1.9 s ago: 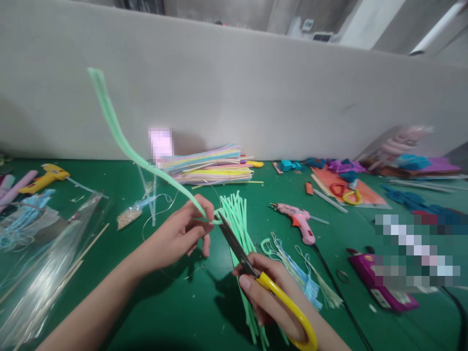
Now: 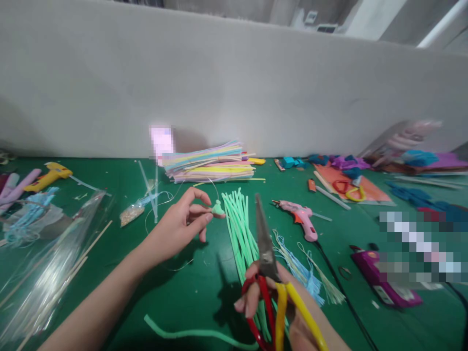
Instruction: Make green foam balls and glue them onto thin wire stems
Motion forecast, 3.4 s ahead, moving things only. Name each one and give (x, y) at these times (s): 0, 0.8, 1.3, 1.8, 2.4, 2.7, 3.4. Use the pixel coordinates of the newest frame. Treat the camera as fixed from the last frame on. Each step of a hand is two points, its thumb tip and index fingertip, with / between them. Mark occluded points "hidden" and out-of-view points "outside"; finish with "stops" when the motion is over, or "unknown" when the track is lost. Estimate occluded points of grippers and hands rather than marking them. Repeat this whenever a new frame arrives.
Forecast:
large scissors with red and yellow handles: (271, 283) (273, 255) stops
thin wire stem with green fuzzy balls: (217, 208) (224, 230) (226, 239) (220, 223) (217, 218) stops
left hand: (213, 212)/(207, 209) (223, 228)/(222, 231) (217, 235)/(225, 241) (210, 224)/(221, 224) (212, 222)/(216, 224) (209, 223)/(216, 221) (208, 225)/(212, 225)
right hand: (269, 267)/(248, 276) (259, 214)/(255, 213) (228, 240)/(225, 233) (219, 224)/(221, 225) (211, 229)/(222, 224) (219, 226)/(223, 225) (224, 226)/(217, 227)

